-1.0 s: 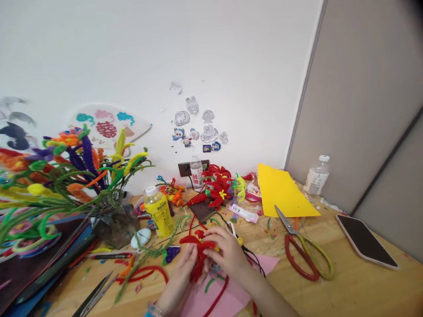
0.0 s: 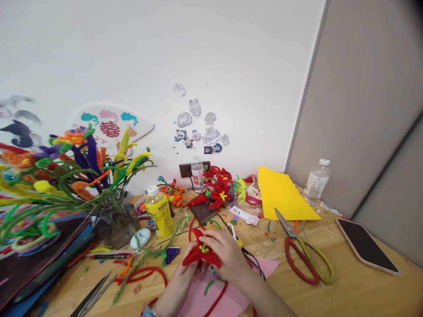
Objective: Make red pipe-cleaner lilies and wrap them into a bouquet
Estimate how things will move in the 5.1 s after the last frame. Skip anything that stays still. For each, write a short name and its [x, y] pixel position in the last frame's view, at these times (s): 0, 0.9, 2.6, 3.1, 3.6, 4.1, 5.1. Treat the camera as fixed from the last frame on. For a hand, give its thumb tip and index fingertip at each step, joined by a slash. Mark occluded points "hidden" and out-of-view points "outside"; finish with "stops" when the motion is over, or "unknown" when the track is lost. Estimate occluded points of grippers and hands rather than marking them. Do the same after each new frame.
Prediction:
red pipe-cleaner lily with yellow center: [202, 251] [204, 251] [202, 256] [203, 257] [204, 250] [202, 242] [200, 236]
left hand: [201, 254]/[204, 252] [203, 256]/[202, 257] [201, 259]/[198, 257] [203, 261]/[196, 264] [202, 256]/[199, 253] [206, 255]/[203, 247] [200, 252]/[201, 265]
right hand: [204, 255]/[199, 238] [207, 254]/[198, 242] [207, 258]/[198, 246] [210, 257]/[199, 249] [207, 255]/[201, 241] [212, 245]/[204, 238] [198, 253]/[192, 253]

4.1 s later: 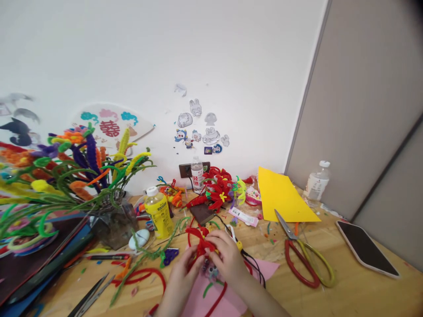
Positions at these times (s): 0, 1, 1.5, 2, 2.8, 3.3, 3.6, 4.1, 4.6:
red pipe-cleaner lily with yellow center: [202, 244] [199, 237] [202, 239] [196, 244] [196, 248] [186, 268] [179, 267] [191, 256] [187, 241]
left hand: [205, 256]/[203, 249] [200, 254]/[200, 267] [204, 258]/[202, 259] [196, 257]/[198, 253] [200, 258]/[205, 276] [201, 271]/[194, 293] [196, 258]/[200, 253] [202, 273]/[200, 272] [197, 252]/[195, 253]
right hand: [211, 247]/[204, 239] [198, 255]/[191, 254] [205, 249]/[199, 244] [199, 256]/[194, 259] [204, 252]/[199, 264] [193, 267]/[195, 285] [194, 268]/[192, 282] [202, 261]/[205, 282] [199, 252]/[191, 261]

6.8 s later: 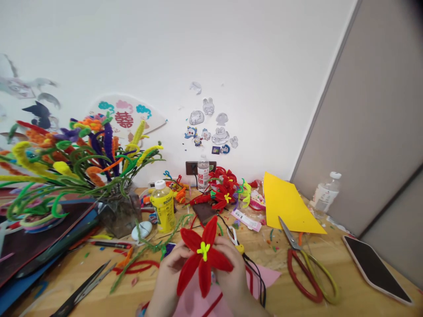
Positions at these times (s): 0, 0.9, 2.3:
left hand: [201, 264]/[194, 263] [198, 255]/[196, 251] unknown

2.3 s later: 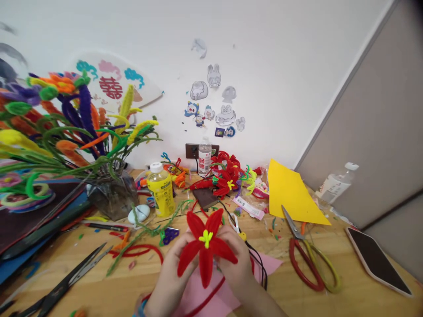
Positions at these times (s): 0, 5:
right hand: [210, 251]/[211, 255] [198, 186]/[196, 183]

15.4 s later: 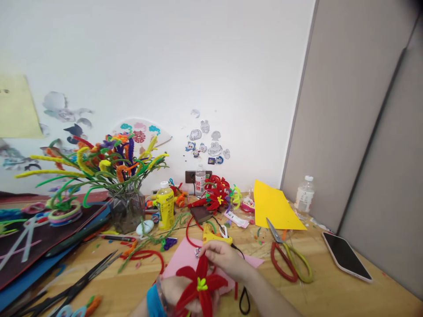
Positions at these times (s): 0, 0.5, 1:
red pipe-cleaner lily with yellow center: [202, 285] [208, 261] [203, 257]
right hand: [206, 253]/[199, 258] [214, 233]/[210, 238] [218, 234]/[218, 245]

